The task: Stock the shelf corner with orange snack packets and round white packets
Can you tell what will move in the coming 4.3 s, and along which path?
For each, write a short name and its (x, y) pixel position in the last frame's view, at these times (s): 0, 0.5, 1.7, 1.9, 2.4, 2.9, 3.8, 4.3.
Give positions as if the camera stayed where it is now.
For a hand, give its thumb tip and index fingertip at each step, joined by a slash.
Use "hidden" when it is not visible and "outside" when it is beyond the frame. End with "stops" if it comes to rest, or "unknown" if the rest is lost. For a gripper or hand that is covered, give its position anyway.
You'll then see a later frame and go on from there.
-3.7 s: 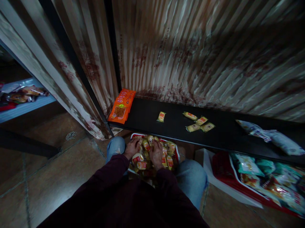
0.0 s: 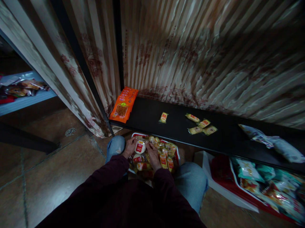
round white packet with red label: (140, 147) (143, 145) (147, 135) (148, 132) (147, 126) (148, 119) (148, 114) (144, 112)
left hand: (138, 138)/(139, 141) (140, 140)/(140, 142) (144, 128)/(143, 133) (145, 127)/(145, 129) (145, 122)/(145, 122) (145, 116)/(145, 115) (143, 112)/(146, 112) (143, 112)/(146, 112)
right hand: (146, 143)/(145, 143) (149, 140)/(148, 141) (154, 133)/(151, 134) (154, 131)/(151, 133) (153, 126)/(151, 125) (151, 120)/(152, 119) (146, 116)/(149, 113) (140, 118)/(145, 112)

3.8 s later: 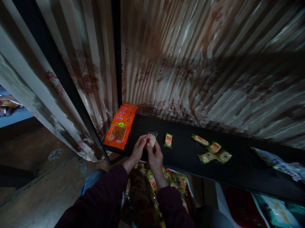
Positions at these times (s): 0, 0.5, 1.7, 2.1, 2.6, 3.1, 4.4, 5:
round white packet with red label: (151, 140) (145, 137) (145, 134) (145, 131) (144, 129) (144, 127) (142, 118) (141, 116)
left hand: (145, 139)/(148, 137) (145, 138)/(147, 137) (144, 134)/(144, 132) (142, 133)/(141, 128) (141, 132)/(141, 127) (143, 132)/(144, 126) (143, 123)/(143, 119) (142, 122)/(142, 119)
right hand: (149, 144)/(152, 137) (142, 147)/(147, 137) (143, 140)/(145, 134) (148, 135)/(145, 133) (148, 132)/(147, 130) (147, 130)/(146, 129) (146, 121)/(145, 120) (145, 120)/(144, 118)

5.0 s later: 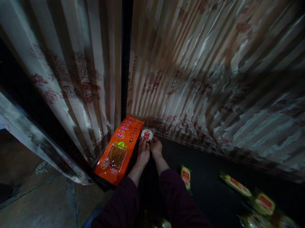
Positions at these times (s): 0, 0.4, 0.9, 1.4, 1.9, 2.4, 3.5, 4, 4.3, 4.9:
right hand: (151, 140)/(150, 137) (151, 139)/(150, 137) (151, 139)/(152, 138) (150, 140)/(152, 137) (151, 141)/(154, 136) (152, 144)/(155, 139) (149, 142)/(149, 141) (148, 141)/(148, 143) (149, 142)/(149, 143) (150, 144)/(150, 146)

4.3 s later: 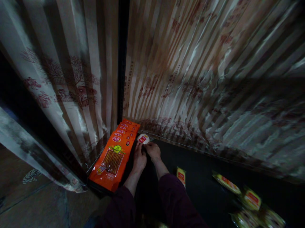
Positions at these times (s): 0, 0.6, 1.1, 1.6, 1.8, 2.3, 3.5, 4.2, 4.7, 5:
right hand: (145, 145)/(145, 146) (146, 147)/(147, 149) (146, 142)/(146, 144) (148, 140)/(146, 141) (147, 140)/(147, 140) (148, 139)/(148, 137) (148, 137)/(148, 135) (148, 136)/(151, 133) (148, 136)/(150, 134) (148, 136)/(149, 136)

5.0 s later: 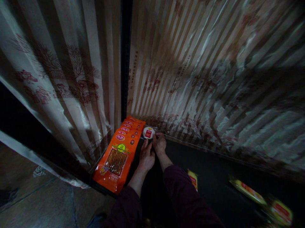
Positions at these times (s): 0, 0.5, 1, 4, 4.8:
left hand: (151, 153)/(153, 142) (151, 153)/(153, 142) (155, 159)/(156, 148) unknown
right hand: (155, 135)/(155, 135) (154, 136)/(154, 137) (153, 149)/(151, 148) unknown

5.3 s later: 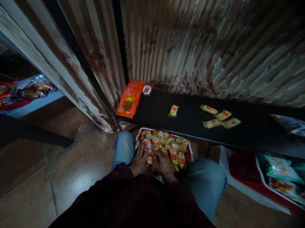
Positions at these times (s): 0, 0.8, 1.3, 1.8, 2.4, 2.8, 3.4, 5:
round white packet with red label: (147, 144) (147, 144) (144, 142) (143, 138) (144, 139) (150, 142) (157, 142) (155, 133)
left hand: (147, 166)/(148, 149) (146, 154)/(147, 143) (141, 142)/(139, 134) (138, 136)/(136, 137) unknown
right hand: (156, 156)/(152, 152) (154, 154)/(156, 147) (155, 154)/(155, 146) (153, 155)/(154, 148) (153, 147)/(152, 142) (156, 144)/(160, 137) (162, 143)/(164, 138) (161, 141)/(160, 135)

